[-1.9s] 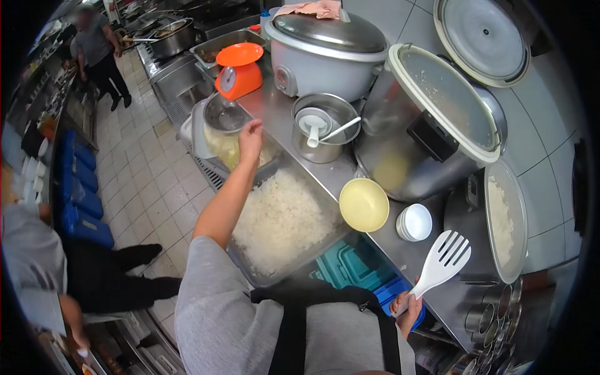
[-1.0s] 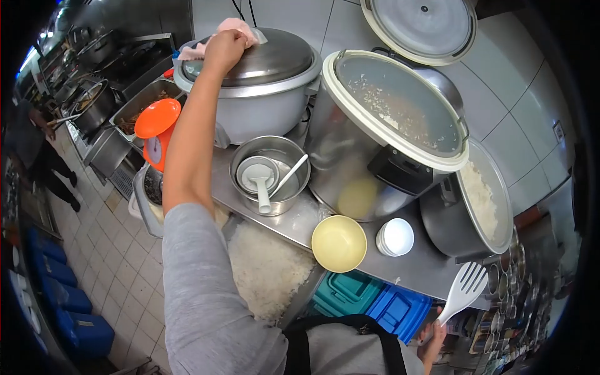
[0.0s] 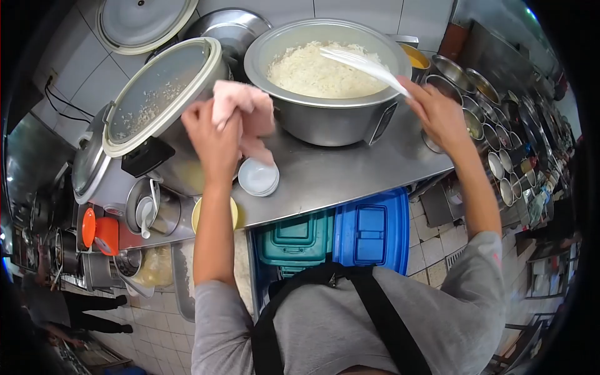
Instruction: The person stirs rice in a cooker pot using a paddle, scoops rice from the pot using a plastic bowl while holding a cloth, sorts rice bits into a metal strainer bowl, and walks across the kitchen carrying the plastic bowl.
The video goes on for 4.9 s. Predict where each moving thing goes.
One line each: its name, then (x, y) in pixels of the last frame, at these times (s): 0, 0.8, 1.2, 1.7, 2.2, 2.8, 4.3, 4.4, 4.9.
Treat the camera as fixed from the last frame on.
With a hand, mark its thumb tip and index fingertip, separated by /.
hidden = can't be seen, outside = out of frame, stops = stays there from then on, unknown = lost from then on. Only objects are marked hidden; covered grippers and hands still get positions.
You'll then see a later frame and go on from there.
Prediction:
white slotted rice paddle: (370, 67) (324, 42) (323, 51) (301, 62) (300, 76) (340, 66) (353, 55) (348, 59) (325, 83)
pink cloth: (246, 114) (250, 90) (249, 88) (248, 89) (248, 88) (248, 86) (249, 95) (249, 96) (248, 102)
left hand: (232, 112)/(217, 101) (278, 88)/(273, 81) (278, 88)/(273, 82) (279, 90)/(275, 83) (278, 87)/(274, 81) (278, 87)/(274, 80) (282, 101)/(277, 90) stops
right hand: (411, 99)/(405, 77) (349, 46)/(344, 42) (342, 54)/(337, 51) (319, 64)/(315, 60) (313, 74)/(317, 72) (354, 61)/(355, 59) (359, 63)/(367, 70) (354, 67)/(367, 71) (344, 77)/(346, 75)

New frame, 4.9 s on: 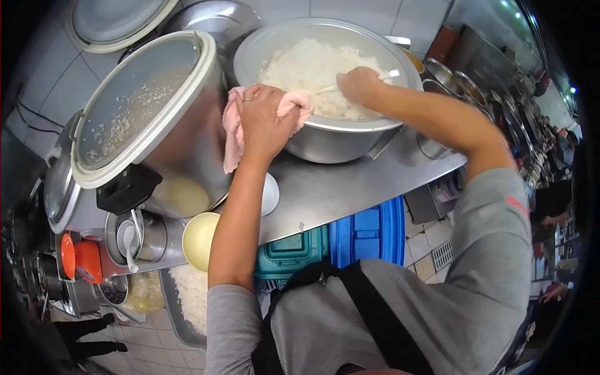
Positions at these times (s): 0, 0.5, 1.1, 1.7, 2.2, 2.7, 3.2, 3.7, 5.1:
white slotted rice paddle: (330, 89) (353, 99) (338, 93) (384, 76) (391, 68) (389, 62) (387, 57) (375, 93) (390, 72)
pink cloth: (256, 114) (250, 112) (246, 118) (287, 131) (307, 114) (310, 114) (310, 96) (320, 101) (327, 110)
left hand: (294, 109)/(288, 100) (295, 109)/(289, 100) (296, 109)/(288, 100) (356, 128)/(356, 118) (358, 135)/(356, 119) stops
right hand: (352, 84)/(353, 82) (370, 93)/(374, 91) (327, 101)/(336, 95) (395, 76)/(397, 75) (404, 73)/(406, 71) (402, 68)/(404, 69) (375, 55)/(376, 56) (382, 96)/(387, 88) (402, 73)/(407, 67)

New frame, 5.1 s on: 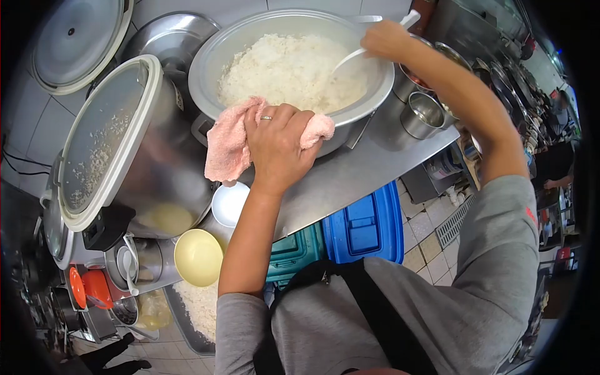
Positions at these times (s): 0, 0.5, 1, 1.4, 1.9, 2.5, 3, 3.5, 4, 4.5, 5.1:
white slotted rice paddle: (356, 55) hidden hidden hidden hidden (350, 79) (350, 79) (350, 79) (350, 79) (350, 79) (360, 61)
pink cloth: (242, 136) (239, 179) (239, 226) (275, 311) (279, 297) (274, 304) (290, 192) (289, 197) stops
yellow plastic bowl: (199, 257) (199, 257) (199, 257) (199, 257) (199, 257) (199, 257) (199, 257) (199, 257) (199, 258) (206, 267) (461, 124)

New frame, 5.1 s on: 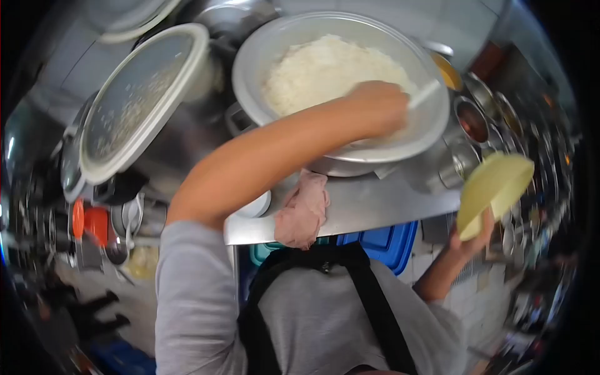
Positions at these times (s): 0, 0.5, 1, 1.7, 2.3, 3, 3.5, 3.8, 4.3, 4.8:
white slotted rice paddle: (417, 97) (227, 155) (56, 255) (110, 212) stops
pink cloth: (303, 209) (303, 209) (303, 209) (303, 209) (309, 211) (294, 144) (300, 148) (301, 147) (294, 149) (280, 153)
yellow plastic bowl: (494, 192) (502, 159) (496, 120) (508, 125) (523, 142) (400, 75) (381, 91) (368, 109) (376, 102) (403, 46)
left hand: (397, 122)/(393, 116) (436, 72)/(420, 59) (41, 248)/(31, 237) (91, 246)/(84, 243) (325, 209)/(331, 189) (312, 162)/(307, 130) (330, 160)/(314, 123) (329, 155)/(311, 121) (307, 152)/(303, 123) (293, 121)/(282, 106)
right hand: (484, 213)/(484, 198) (496, 188)/(494, 172) (493, 159)/(486, 139) (508, 164)/(507, 147) (533, 174)/(528, 149) (399, 59)/(405, 46) (370, 63)/(368, 66) (349, 82)/(343, 84) (363, 70)/(355, 78) (428, 35)/(413, 36)

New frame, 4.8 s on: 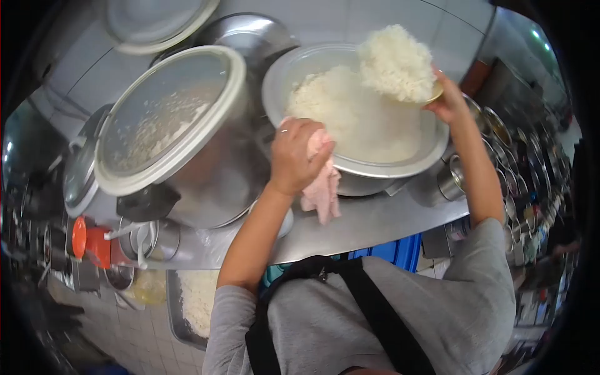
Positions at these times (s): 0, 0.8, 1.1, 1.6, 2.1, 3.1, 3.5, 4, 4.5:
pink cloth: (318, 171) (302, 171) (319, 167) (320, 160) (320, 168) (316, 185) (311, 193) (319, 166) (319, 167)
yellow plastic bowl: (405, 75) (196, 35) (380, 71) (335, 110) (344, 129) outside (167, 45) (381, 72) (352, 76)
metal inner pot of rice: (355, 111) (340, 111) (351, 112) (350, 117) (352, 115) (355, 104) (336, 100) (353, 111) (350, 117)
left hand: (330, 143)/(320, 129) (325, 145)/(312, 133) (325, 139)/(319, 129) (326, 138)/(317, 124) (322, 136)/(314, 125) (325, 139)/(312, 131) (323, 141)/(310, 134) (326, 134)/(319, 129) (324, 142)/(317, 134)
right hand: (430, 66)/(416, 67) (181, 19)/outside (378, 60)/(379, 47) (331, 95)/(326, 99) (331, 108)/(326, 114) outside (160, 36)/(161, 14) (381, 61)/(387, 51) (360, 63)/(353, 59)

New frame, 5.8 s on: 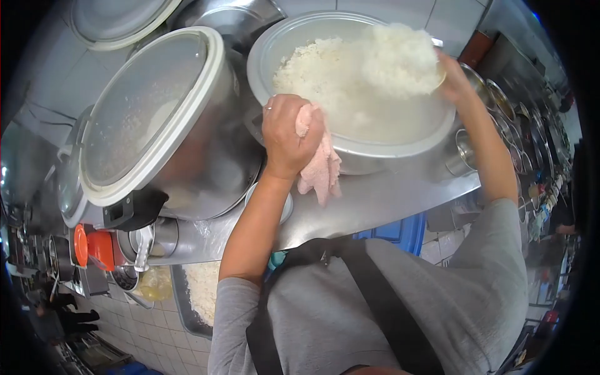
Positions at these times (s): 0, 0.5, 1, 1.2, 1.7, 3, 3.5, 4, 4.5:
pink cloth: (317, 155) (309, 162) (316, 152) (331, 155) (378, 153) (341, 160) (325, 152) (310, 146) (296, 140)
yellow plastic bowl: (408, 66) outside (314, 1) (375, 36) (390, 57) (387, 97) (366, 77) (346, 61) (328, 48)
metal inner pot of rice: (352, 86) (316, 90) (340, 83) (351, 81) (360, 82) (377, 86) (365, 84) (354, 82) (344, 81)
left hand: (317, 113)/(308, 108) (314, 118)/(303, 112) (319, 116)/(310, 108) (346, 128)/(338, 115) (387, 150)/(381, 143) (340, 125)/(331, 111) unknown
right hand: (429, 49)/(414, 50) outside outside (377, 39)/(370, 23) (379, 45)/(371, 44) (382, 64)/(376, 71) unknown

